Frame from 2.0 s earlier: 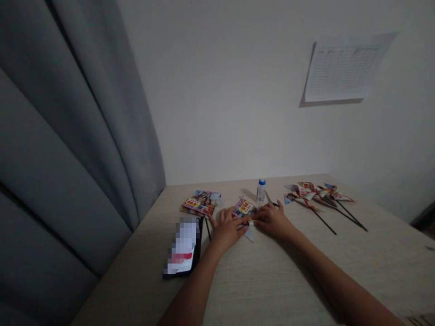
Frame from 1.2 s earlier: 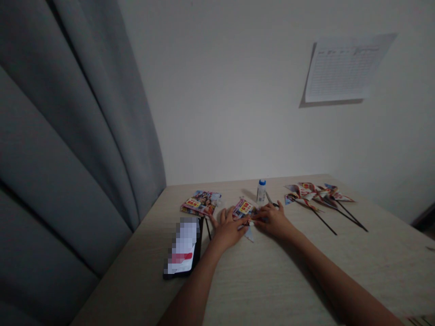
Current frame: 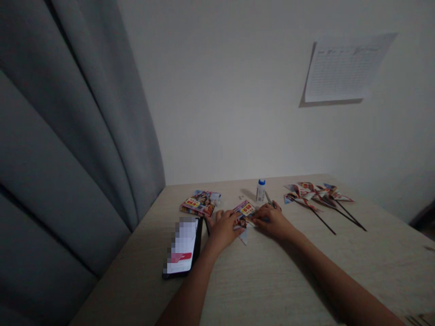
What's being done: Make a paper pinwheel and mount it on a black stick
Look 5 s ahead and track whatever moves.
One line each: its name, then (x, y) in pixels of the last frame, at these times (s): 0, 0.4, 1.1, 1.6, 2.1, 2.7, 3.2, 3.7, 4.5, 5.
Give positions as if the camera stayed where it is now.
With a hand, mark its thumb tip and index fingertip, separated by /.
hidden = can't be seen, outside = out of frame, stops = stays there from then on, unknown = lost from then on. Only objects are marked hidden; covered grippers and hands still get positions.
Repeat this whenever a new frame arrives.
left hand: (243, 230)/(241, 215) (237, 232)/(241, 214) (240, 219)/(241, 212) (242, 223)/(245, 219) (242, 222)/(244, 221) (241, 223)/(244, 221) (244, 221)/(244, 220) (244, 221)/(243, 221) stops
right hand: (253, 221)/(251, 221) (258, 221)/(247, 219) (253, 227)/(256, 221) (253, 226)/(250, 217) (252, 226)/(248, 221) (253, 227)/(247, 220) (253, 226)/(247, 220) (253, 227)/(248, 220) (256, 225)/(251, 220) (257, 222)/(252, 212)

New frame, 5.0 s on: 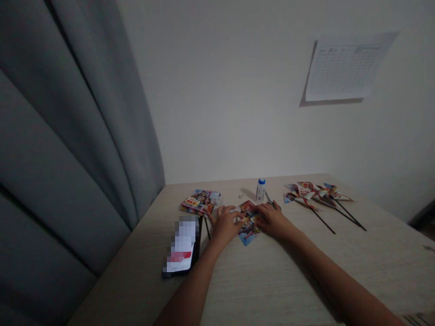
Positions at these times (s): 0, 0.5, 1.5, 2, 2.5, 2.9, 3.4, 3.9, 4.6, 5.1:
glue bottle with blue top: (260, 190) (260, 190) (263, 197) (262, 200) (254, 203) (250, 205) (262, 196) (264, 196) (263, 194) (263, 192)
right hand: (257, 222)/(251, 211) (265, 203)/(258, 193) (271, 205)/(259, 193) (258, 205)/(259, 203) (251, 205)/(255, 210) (247, 208)/(253, 211) (262, 201)/(259, 198) (267, 200)/(262, 194) (268, 201)/(258, 195) (265, 202)/(257, 194)

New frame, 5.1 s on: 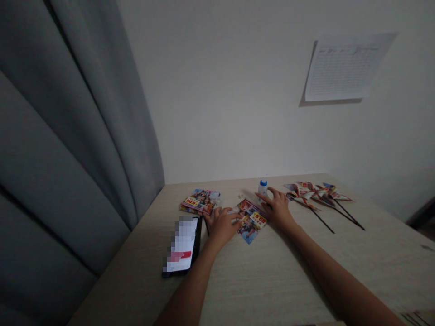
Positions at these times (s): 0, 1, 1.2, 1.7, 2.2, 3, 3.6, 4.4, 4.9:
right hand: (265, 202)/(257, 193) (254, 231)/(251, 225) (255, 227)/(250, 224) (254, 219)/(250, 221) (251, 218)/(251, 217) (250, 218)/(249, 218) stops

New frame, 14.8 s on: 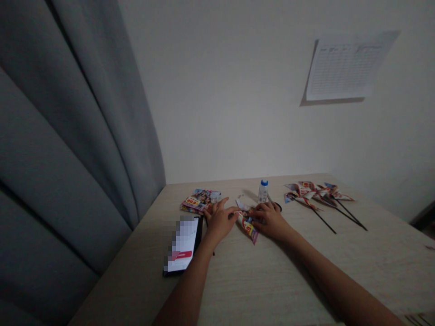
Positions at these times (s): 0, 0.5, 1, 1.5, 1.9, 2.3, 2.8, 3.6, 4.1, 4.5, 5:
glue bottle with blue top: (263, 191) (263, 191) (263, 191) (263, 192) (263, 195) (257, 200) (256, 202) (246, 206) (260, 199) (261, 200) (264, 195)
left hand: (237, 214)/(240, 211) (239, 220)/(240, 218) (241, 222)/(240, 221) (240, 223)/(240, 221) (240, 222)/(240, 218) (240, 219)/(238, 219) (241, 222)/(240, 221) stops
right hand: (253, 222)/(248, 215) (253, 222)/(248, 215) (263, 205)/(258, 199) (268, 202)/(258, 193) (269, 202)/(260, 190) (262, 205)/(256, 192) (254, 205)/(256, 209) (244, 210)/(247, 210) (256, 202)/(256, 204) (259, 205)/(258, 192) (266, 199)/(262, 189)

